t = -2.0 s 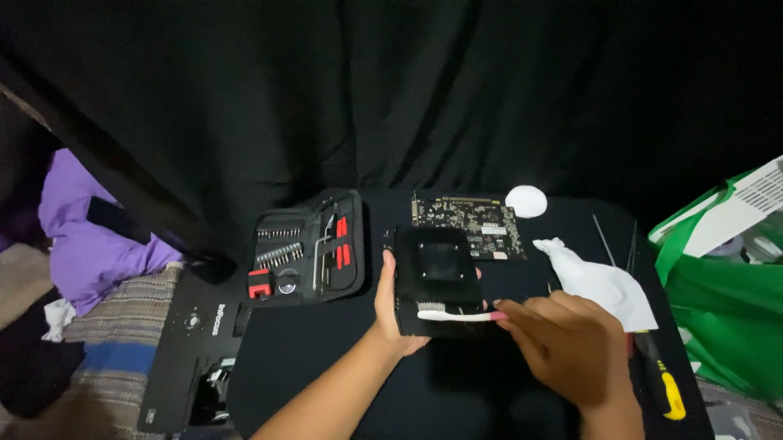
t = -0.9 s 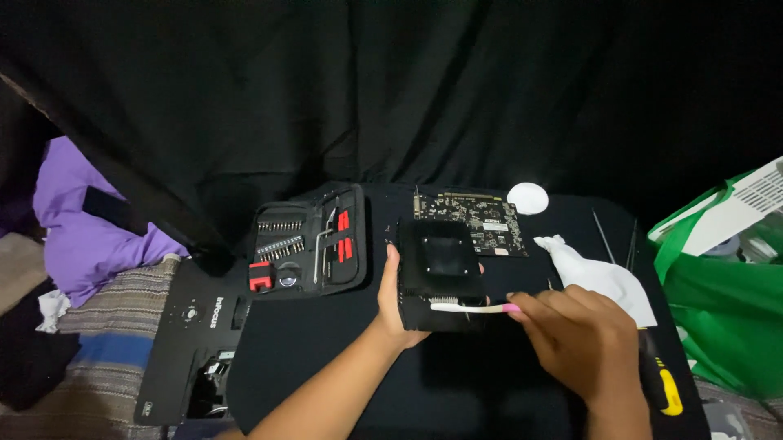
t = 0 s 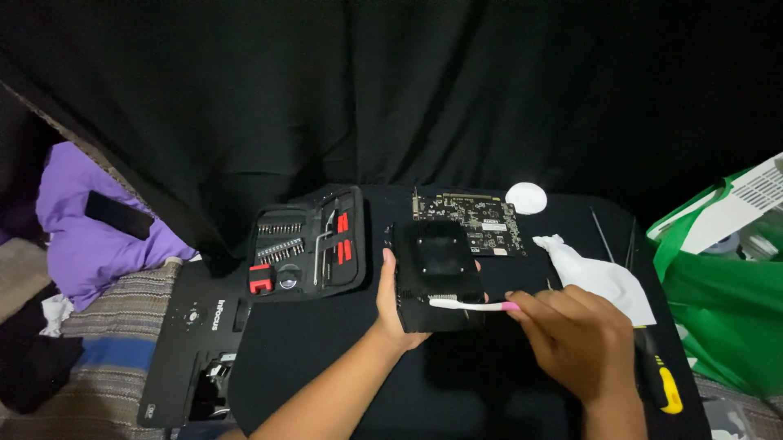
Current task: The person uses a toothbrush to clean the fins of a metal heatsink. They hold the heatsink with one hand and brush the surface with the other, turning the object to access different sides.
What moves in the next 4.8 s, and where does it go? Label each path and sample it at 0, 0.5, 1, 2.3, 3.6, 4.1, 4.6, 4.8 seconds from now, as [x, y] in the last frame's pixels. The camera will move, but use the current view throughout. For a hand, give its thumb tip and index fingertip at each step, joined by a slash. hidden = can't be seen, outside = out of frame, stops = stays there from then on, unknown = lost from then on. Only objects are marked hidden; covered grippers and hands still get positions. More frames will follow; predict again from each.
black metal heatsink: [436, 275] [436, 275] [445, 276] [448, 311] [429, 305] stops
white and pink toothbrush: [495, 307] [495, 308] [585, 292] [492, 317] [464, 318] [495, 309] [479, 307] [474, 306]
left hand: [385, 250]/[459, 245] [385, 249]/[458, 245] [459, 354]/[422, 216] [465, 305]/[395, 259] [430, 271]/[401, 252] [443, 285]/[406, 262] [432, 287]/[401, 262] [429, 285]/[399, 261]
right hand: [513, 305]/[515, 301] [514, 310]/[514, 304] [598, 319]/[587, 282] [532, 357]/[503, 306] [498, 365]/[473, 302] [527, 352]/[505, 302] [508, 345]/[484, 296] [505, 349]/[482, 298]

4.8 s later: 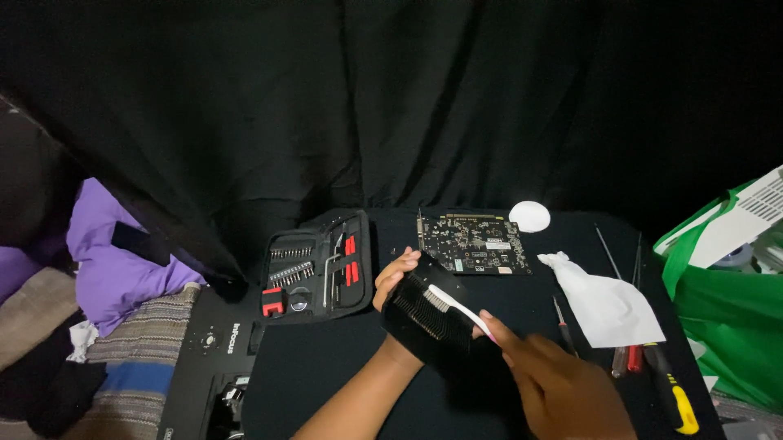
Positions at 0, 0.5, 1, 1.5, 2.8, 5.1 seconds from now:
black metal heatsink: [433, 318] [433, 317] [428, 314] [428, 316] [437, 307] [446, 297]
left hand: [432, 301]/[401, 278] [433, 299]/[402, 279] [446, 303]/[397, 279] [433, 288]/[399, 274] [452, 304]/[409, 269] [399, 259]/[494, 282]
right hand: [511, 364]/[486, 313] [515, 365]/[489, 312] [517, 368]/[492, 311] [509, 364]/[485, 319] [507, 354]/[481, 310] outside

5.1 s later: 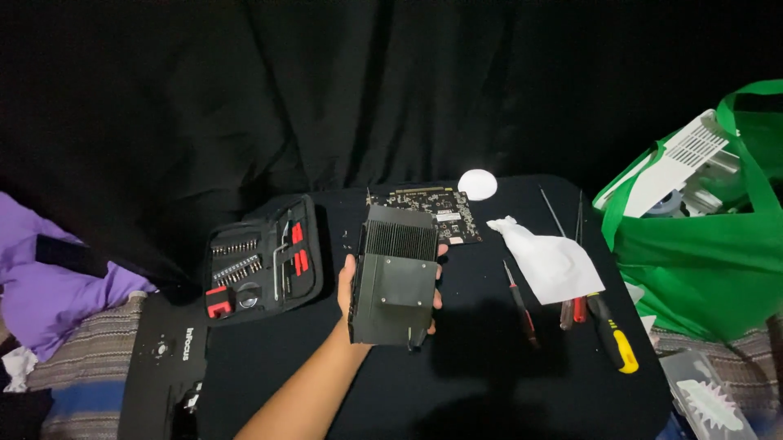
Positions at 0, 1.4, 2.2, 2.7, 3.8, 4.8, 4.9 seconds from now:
white and pink toothbrush: hidden [471, 303] [452, 320] stops
left hand: [345, 244]/[444, 255] [354, 248]/[427, 247] [347, 260]/[422, 248] [345, 261]/[418, 244] stops
right hand: [495, 439]/[447, 432] [481, 313]/[467, 283] [465, 327]/[463, 309] stops

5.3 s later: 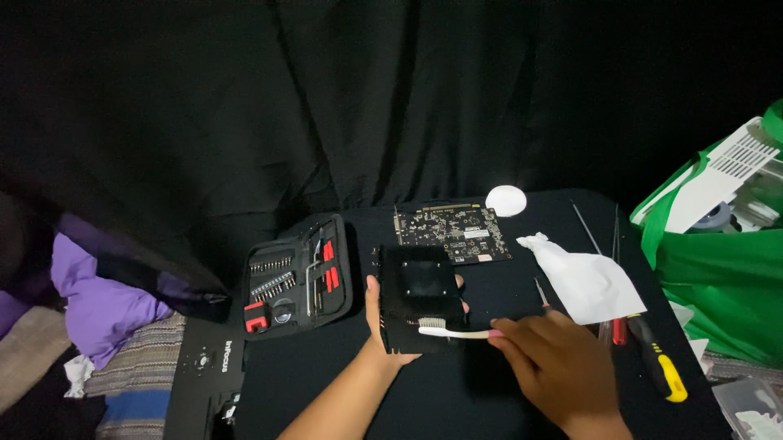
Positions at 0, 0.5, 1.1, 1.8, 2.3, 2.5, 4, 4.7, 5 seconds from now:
black metal heatsink: [421, 297] [421, 298] [421, 298] [422, 298] [421, 297] [422, 298] [468, 308] [464, 323] [461, 320]
white and pink toothbrush: [481, 335] [480, 338] [479, 338] [482, 334] [481, 333] [487, 337] [551, 301] [505, 326] [501, 321]
left hand: [370, 278]/[443, 261] [371, 278]/[445, 261] [371, 280]/[443, 259] [371, 279]/[444, 261] [372, 279]/[445, 263] [372, 281]/[443, 261] [463, 370]/[431, 265] [452, 375]/[438, 283] [450, 360]/[438, 277]
right hand: [495, 340]/[494, 326] [494, 342]/[492, 330] [493, 338]/[494, 331] [495, 337]/[491, 329] [496, 339]/[493, 327] [504, 344]/[504, 332] [502, 310]/[511, 310] [526, 344]/[509, 311] [522, 341]/[509, 323]

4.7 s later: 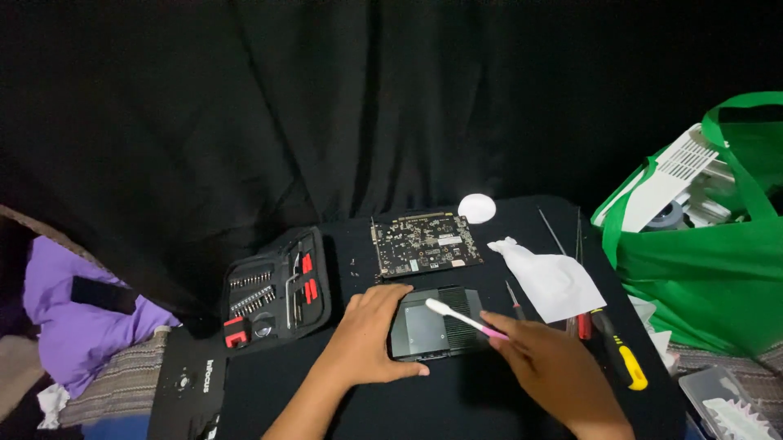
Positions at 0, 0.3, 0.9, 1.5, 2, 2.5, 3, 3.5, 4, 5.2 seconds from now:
white and pink toothbrush: [477, 325] [474, 321] [455, 326] [496, 326] [485, 337] [465, 334] [464, 331] [470, 329] [468, 328] [465, 332]
left hand: [429, 375]/[413, 287] [426, 360]/[412, 281] [421, 356]/[406, 276] [423, 355]/[425, 308] [427, 357]/[417, 288] [428, 348]/[411, 282] stops
right hand: [497, 341]/[481, 311] [494, 339]/[481, 323] [477, 347]/[460, 315] [520, 353]/[504, 325] [498, 368]/[488, 331] [471, 369]/[467, 334] [469, 374]/[469, 331] [479, 368]/[478, 331] [479, 372]/[476, 329] [475, 379]/[470, 332]

